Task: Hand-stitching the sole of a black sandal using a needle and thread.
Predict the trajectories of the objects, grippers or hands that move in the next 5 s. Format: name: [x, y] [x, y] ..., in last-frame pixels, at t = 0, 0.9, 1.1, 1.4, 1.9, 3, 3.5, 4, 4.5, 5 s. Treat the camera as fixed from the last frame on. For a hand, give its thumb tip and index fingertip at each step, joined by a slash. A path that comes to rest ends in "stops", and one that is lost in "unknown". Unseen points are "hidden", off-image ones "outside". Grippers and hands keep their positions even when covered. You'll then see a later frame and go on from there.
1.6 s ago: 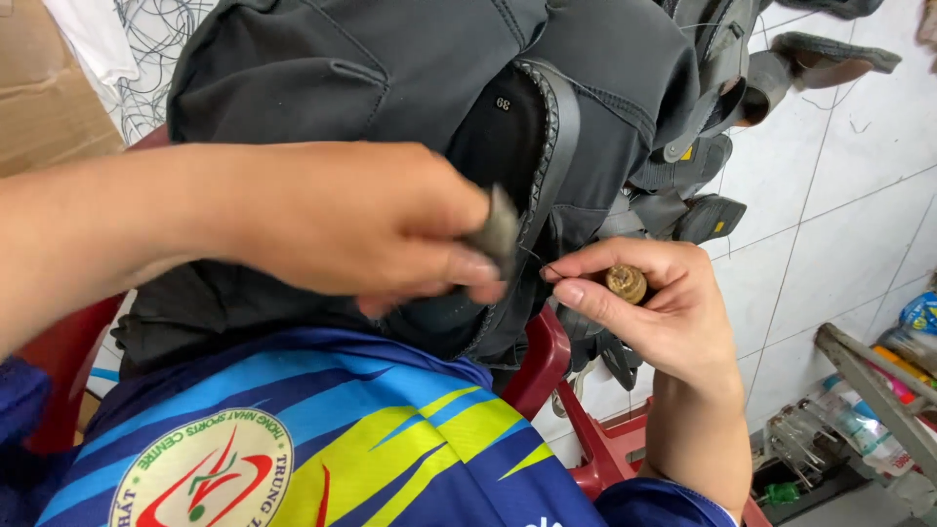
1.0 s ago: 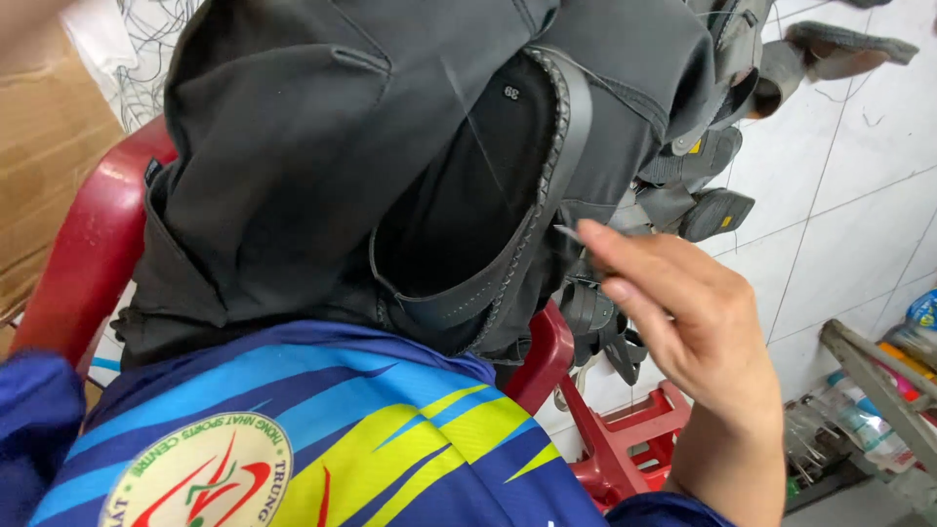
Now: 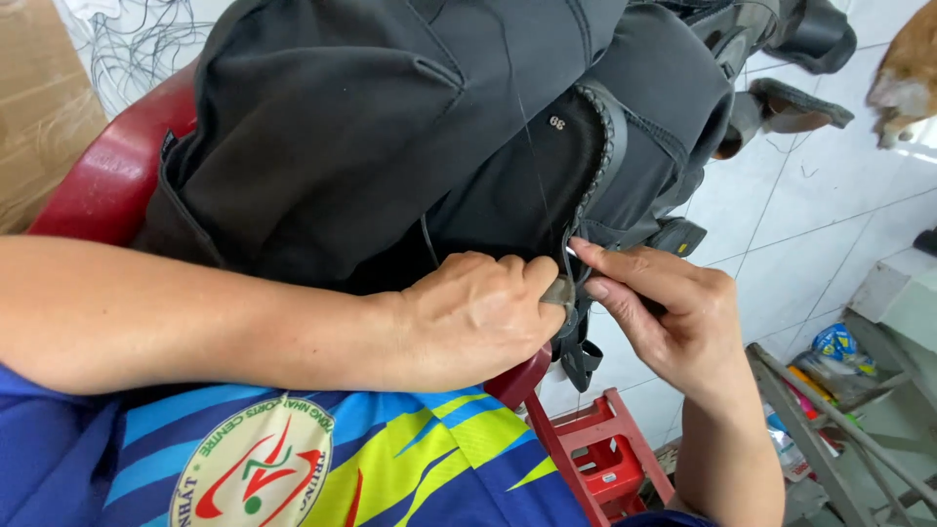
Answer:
wooden-handled stitching awl: [603, 271] [590, 280] [600, 280] [652, 319] [681, 306] [650, 287] [654, 285] [661, 275] [652, 289] [594, 277]
black sandal, size 39: [527, 212] [533, 236] [540, 257] [603, 151] [589, 166] [530, 226] [539, 233] [596, 206] [596, 206] [543, 217]
black stitching thread: [530, 146] [544, 242] [557, 254] [575, 272] [605, 301] [576, 275] [567, 266] [596, 265] [571, 257] [524, 114]
left hand: [531, 306]/[520, 321] [533, 252]/[530, 237] [543, 258]/[547, 241] [609, 273]/[577, 274] [592, 314]/[582, 271] [479, 395]/[455, 404] [533, 252]/[478, 253] [596, 294]/[609, 308] [587, 105]/[622, 70] [528, 315]/[483, 302]
right hand: [590, 287]/[582, 248] [576, 291]/[590, 247] [624, 289]/[608, 247] [641, 329]/[613, 275] [623, 305]/[613, 294] [595, 279]/[585, 274] [592, 282]/[582, 266] [595, 269]/[594, 269] [589, 278]/[589, 257] [604, 308]/[586, 245]

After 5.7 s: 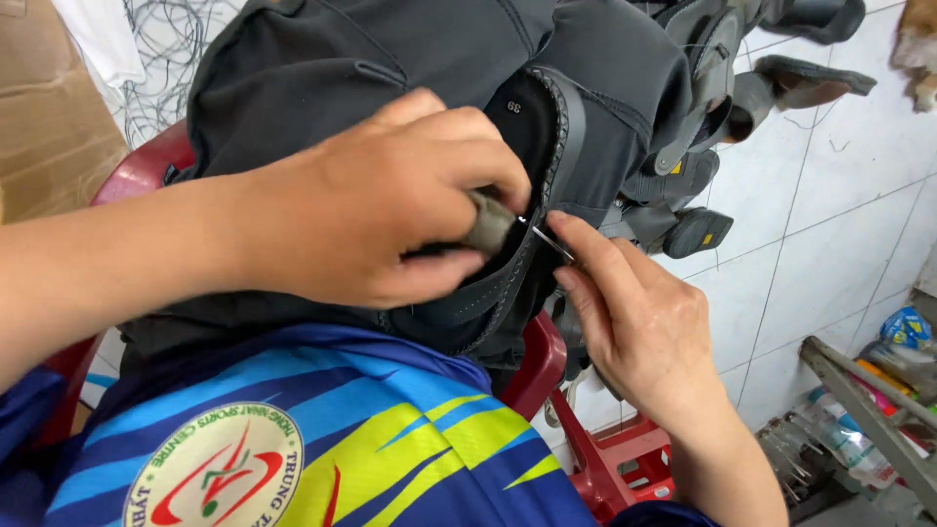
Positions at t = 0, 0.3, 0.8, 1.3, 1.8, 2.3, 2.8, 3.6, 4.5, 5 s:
wooden-handled stitching awl: [568, 256] [562, 248] [615, 282] [666, 265] [757, 251] [644, 254] [628, 244] [591, 241] [568, 226] [591, 246]
black sandal, size 39: [505, 220] [505, 222] [514, 281] [514, 281] [499, 230] [524, 162] [524, 162] [498, 184] [507, 196] [503, 207]
black stitching thread: [518, 220] [535, 225] [559, 259] [571, 233] [603, 244] [567, 248] [542, 235] [483, 214] [483, 214] [533, 230]
left hand: [475, 253]/[466, 251] [508, 230]/[504, 214] [534, 255]/[535, 210] [533, 284]/[500, 315] [512, 173]/[467, 202] [493, 247]/[523, 268] [459, 85]/[455, 118] [498, 293]/[496, 306] [516, 289]/[520, 299] [506, 256]/[510, 250]
right hand: [567, 274]/[561, 221] [564, 271]/[561, 224] [623, 295]/[595, 243] [602, 259]/[599, 237] [686, 216]/[695, 196] [576, 273]/[570, 257] [559, 245]/[557, 237] [606, 265]/[570, 206] [559, 244]/[552, 211] [570, 254]/[568, 212]

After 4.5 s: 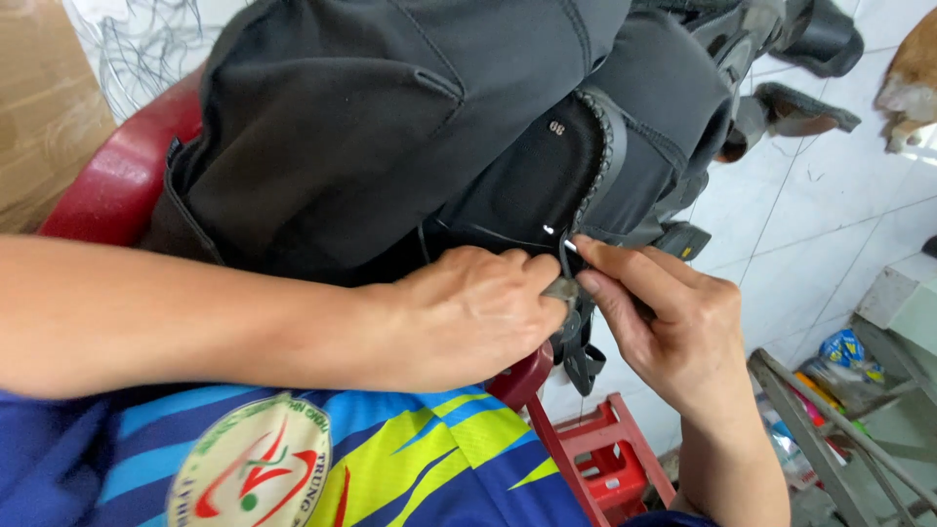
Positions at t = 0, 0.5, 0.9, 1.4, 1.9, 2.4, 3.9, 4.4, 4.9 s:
wooden-handled stitching awl: [593, 262] [611, 281] [606, 281] [614, 284] [623, 305] [607, 303] [596, 297] [661, 299] [660, 289]
black sandal, size 39: [527, 217] [530, 236] [530, 236] [530, 236] [541, 218] [584, 163] [560, 226] [524, 225] [525, 224]
black stitching thread: [505, 237] [573, 276] [545, 234] [573, 256] [592, 268] hidden [567, 269] [531, 213] [571, 259]
left hand: [529, 312]/[530, 321] [548, 304]/[552, 298] [530, 264]/[508, 240] [520, 246]/[473, 250] [516, 241]/[500, 263] [594, 286]/[580, 278] [546, 256]/[491, 290] [482, 348]/[449, 348] [501, 339]/[478, 349]
right hand: [582, 278]/[578, 245] [589, 287]/[591, 245] [580, 292]/[604, 243] [624, 309]/[627, 256] [637, 318]/[644, 280] [553, 296]/[561, 286] [583, 307]/[579, 281] [601, 280]/[608, 266] [602, 272]/[597, 275]

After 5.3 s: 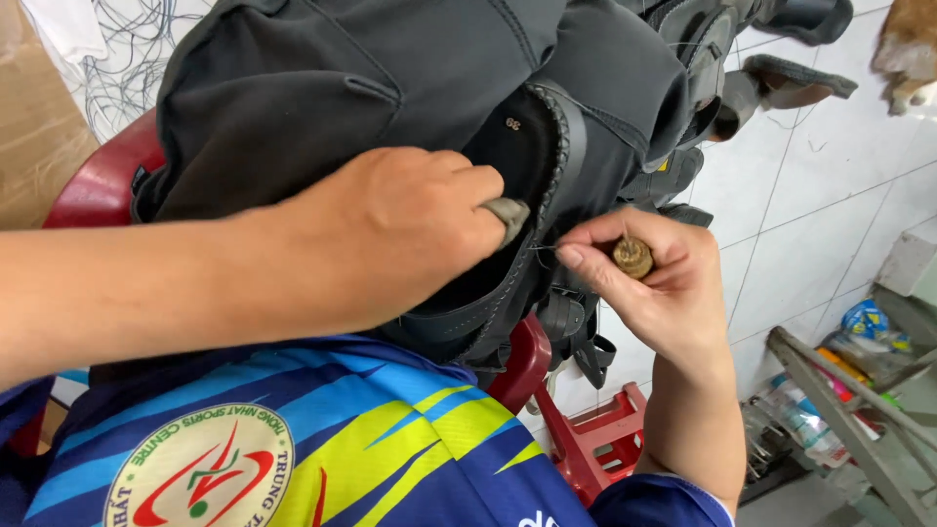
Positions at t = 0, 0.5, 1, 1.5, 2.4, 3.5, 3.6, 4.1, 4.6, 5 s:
wooden-handled stitching awl: [631, 256] [617, 253] [579, 267] [607, 285] [574, 274] [583, 280] [567, 273] [599, 293] [590, 280] [584, 277]
black sandal, size 39: [498, 231] [495, 217] [500, 219] [488, 206] [489, 248] [502, 251] [502, 251] [502, 251] [518, 232] [517, 230]
black stitching thread: [545, 249] [534, 246] [489, 136] [489, 136] [515, 228] [518, 227] [524, 232] [553, 258] [541, 255] [533, 251]
left hand: [464, 227]/[454, 250] [417, 225]/[421, 261] [521, 318]/[461, 278] [518, 290]/[475, 290] [492, 207]/[452, 235] [512, 240]/[461, 234] [510, 265]/[498, 248] [474, 188]/[459, 211] [521, 255]/[467, 290] [513, 250]/[463, 289]
right hand: [564, 250]/[571, 258] [551, 248]/[549, 252] [591, 286]/[565, 232] [613, 305]/[555, 231] [566, 283]/[565, 236] [563, 286]/[575, 242] [562, 288]/[566, 247] [615, 313]/[590, 263] [601, 292]/[595, 269] [587, 289]/[588, 268]

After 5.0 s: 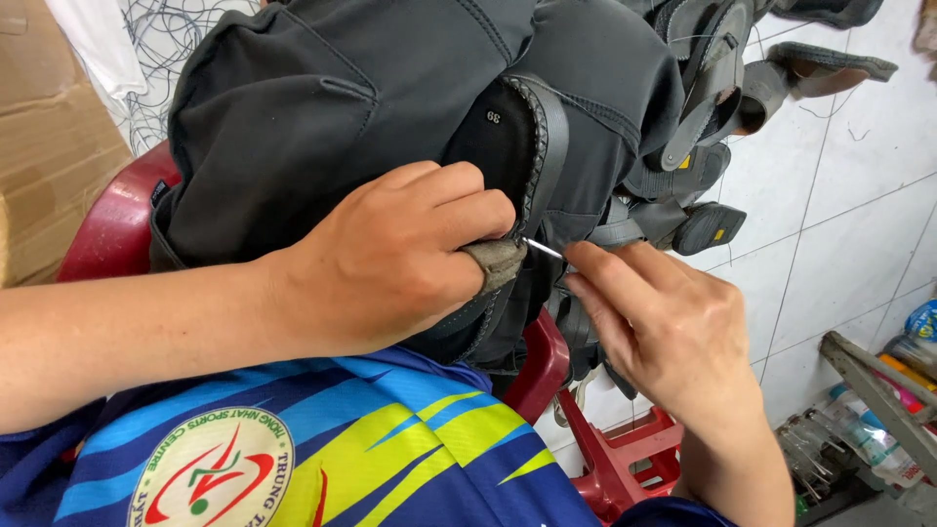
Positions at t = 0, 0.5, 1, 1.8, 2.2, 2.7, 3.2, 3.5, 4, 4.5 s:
wooden-handled stitching awl: [568, 262] [624, 268] [623, 236] [595, 240] [560, 243] [549, 237] [551, 229] [555, 239] [582, 249] [573, 254]
black sandal, size 39: [486, 212] [480, 228] [478, 191] [478, 191] [475, 196] [472, 201] [474, 201] [472, 200] [481, 224] [481, 224]
black stitching thread: [523, 242] [535, 248] [537, 259] [502, 166] [496, 161] [496, 161] [496, 161] [496, 161] [529, 228] [526, 238]
left hand: [486, 233]/[435, 272] [476, 195]/[427, 235] [473, 256]/[514, 258] [475, 276]/[385, 248] [497, 303]/[451, 293] [499, 284]/[499, 300] [491, 290]/[488, 306] [523, 300]/[471, 295] [506, 248]/[499, 244] [499, 238]/[465, 229]
right hand: [572, 274]/[572, 253] [555, 267]/[563, 236] [556, 260]/[539, 252] [605, 279]/[594, 215] [583, 266]/[551, 208] [565, 248]/[532, 194] [542, 244]/[533, 213] [545, 248]/[541, 223] [552, 262]/[570, 212] [591, 267]/[553, 216]

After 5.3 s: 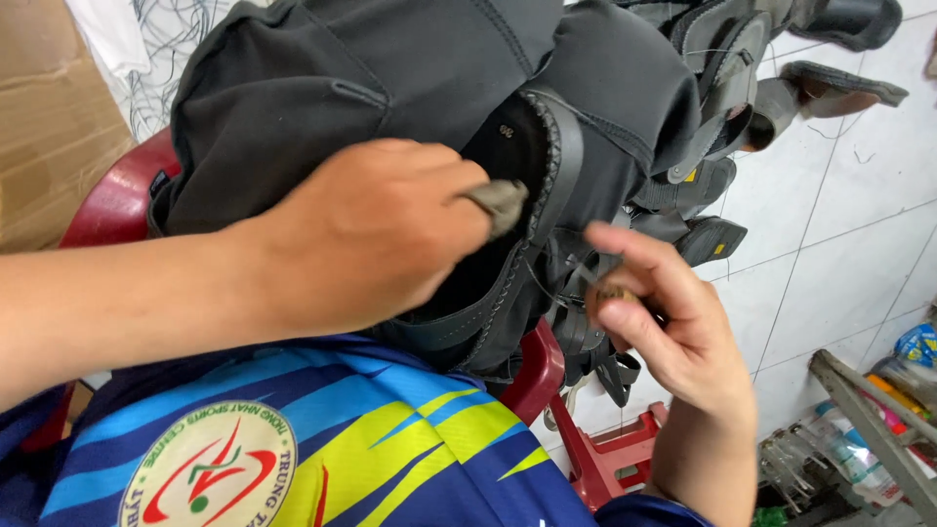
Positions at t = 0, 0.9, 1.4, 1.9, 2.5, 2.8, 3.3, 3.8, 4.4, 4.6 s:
wooden-handled stitching awl: [608, 293] [665, 285] [631, 287] [647, 267] [653, 240] [639, 246] [699, 267] [582, 262] [589, 259] [601, 250]
black sandal, size 39: [490, 242] [504, 229] [489, 224] [485, 215] [496, 214] [495, 222] [505, 251] [489, 252] stops
black stitching thread: [548, 285] [576, 239] [511, 225] [578, 263] [562, 252] [549, 251] [588, 265] hidden hidden hidden
left hand: [464, 221]/[456, 237] [532, 262]/[458, 273] [489, 328]/[493, 290] [473, 315]/[526, 286] [436, 268]/[460, 316] [457, 231]/[446, 250] [566, 299]/[614, 242] [484, 256]/[486, 211] [521, 184]/[528, 193] [509, 182]/[530, 191]
right hand: [609, 304]/[595, 233] [692, 266]/[643, 259] [558, 284]/[553, 269] [581, 260]/[575, 266] [578, 249]/[573, 244] [563, 242]/[559, 242] [609, 276]/[606, 272] [599, 288]/[566, 226] [584, 273]/[565, 216] [577, 265]/[562, 224]

